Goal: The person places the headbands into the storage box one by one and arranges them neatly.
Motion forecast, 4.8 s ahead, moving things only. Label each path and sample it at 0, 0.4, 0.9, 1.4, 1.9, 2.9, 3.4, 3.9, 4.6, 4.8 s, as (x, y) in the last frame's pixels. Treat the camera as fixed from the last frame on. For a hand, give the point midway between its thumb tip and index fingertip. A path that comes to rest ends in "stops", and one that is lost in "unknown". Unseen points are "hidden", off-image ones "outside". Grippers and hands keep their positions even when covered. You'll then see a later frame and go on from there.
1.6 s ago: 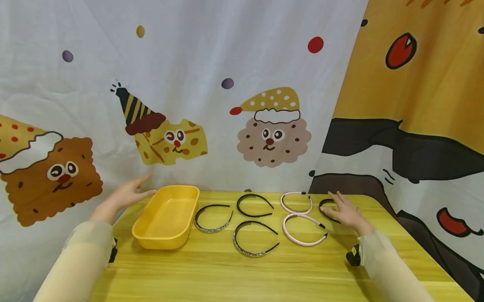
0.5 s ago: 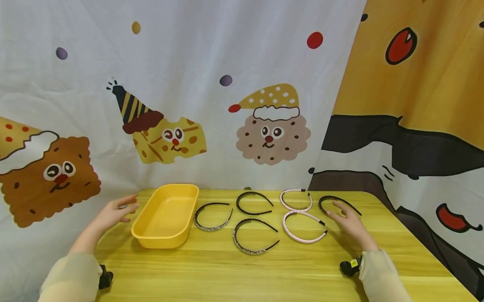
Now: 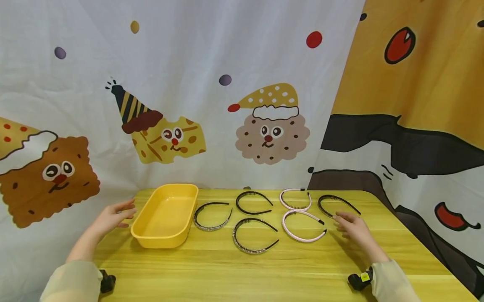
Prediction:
left hand: (135, 205) (137, 207) (138, 211) (139, 214) stops
right hand: (338, 215) (332, 227) (320, 240) (316, 241) (316, 241) (319, 239) (323, 233) (323, 230) (324, 221) (324, 215)

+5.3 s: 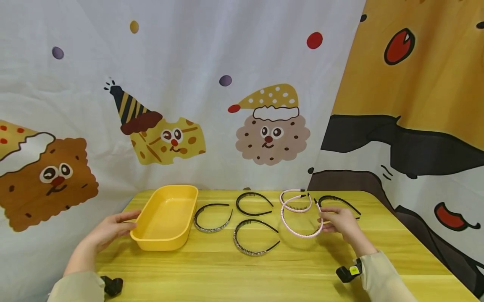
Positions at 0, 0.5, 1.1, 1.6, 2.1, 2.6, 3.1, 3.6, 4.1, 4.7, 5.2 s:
pink headband: (302, 216) (294, 213) (285, 213) (276, 210) (266, 207) (258, 202) (248, 199) (241, 199) (236, 198) (229, 193) (224, 191)
right hand: (322, 212) (314, 208) (304, 206) (294, 203) (284, 198) (276, 193) (265, 190) (257, 188) (252, 187) (244, 182) (240, 180)

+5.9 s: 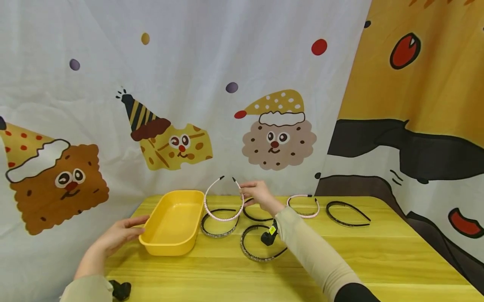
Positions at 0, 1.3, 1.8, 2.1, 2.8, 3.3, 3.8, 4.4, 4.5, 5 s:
pink headband: (224, 200) (200, 201) (190, 202) (187, 203) (181, 206) (180, 209) (177, 212) (178, 217) (178, 217) (178, 225)
right hand: (240, 189) (216, 191) (205, 191) (202, 191) (197, 195) (196, 198) (192, 199) (190, 204) stops

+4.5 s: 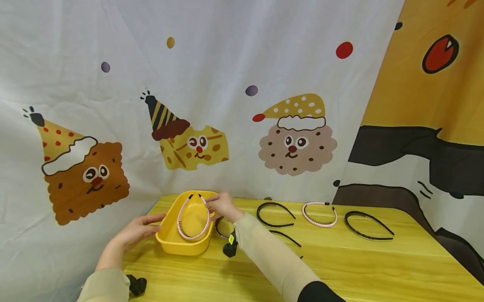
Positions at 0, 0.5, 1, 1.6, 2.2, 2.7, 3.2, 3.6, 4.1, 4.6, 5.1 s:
right hand: (205, 204) (205, 203) (210, 200) (224, 199) (256, 202) (271, 205) (303, 210) (336, 222) (361, 234) (371, 239) (371, 240)

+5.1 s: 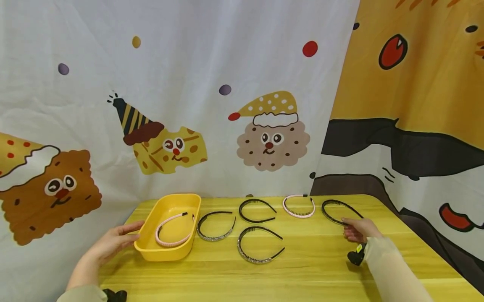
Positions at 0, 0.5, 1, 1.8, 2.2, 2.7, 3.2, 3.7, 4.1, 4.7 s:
black toothed headband: (342, 212) (338, 213) (337, 211) (337, 214) (337, 210) (331, 209) (324, 208) (319, 208) (316, 208) (308, 208)
right hand: (345, 226) (346, 227) (350, 224) (357, 220) (358, 216) (355, 212) (346, 209) (341, 208) (338, 208) (329, 207)

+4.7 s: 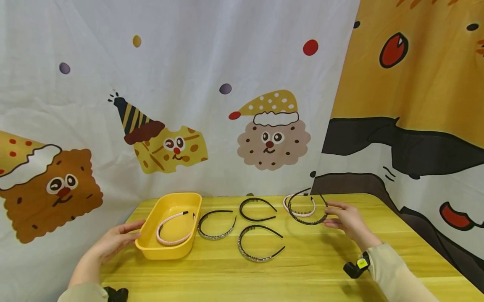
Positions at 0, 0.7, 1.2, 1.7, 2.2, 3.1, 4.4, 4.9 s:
black toothed headband: (308, 207) (296, 208) (290, 207) (276, 208) (265, 208) (250, 207) (225, 208) (221, 207)
right hand: (330, 206) (317, 206) (310, 205) (297, 205) (284, 205) (270, 203) (245, 203) (240, 203)

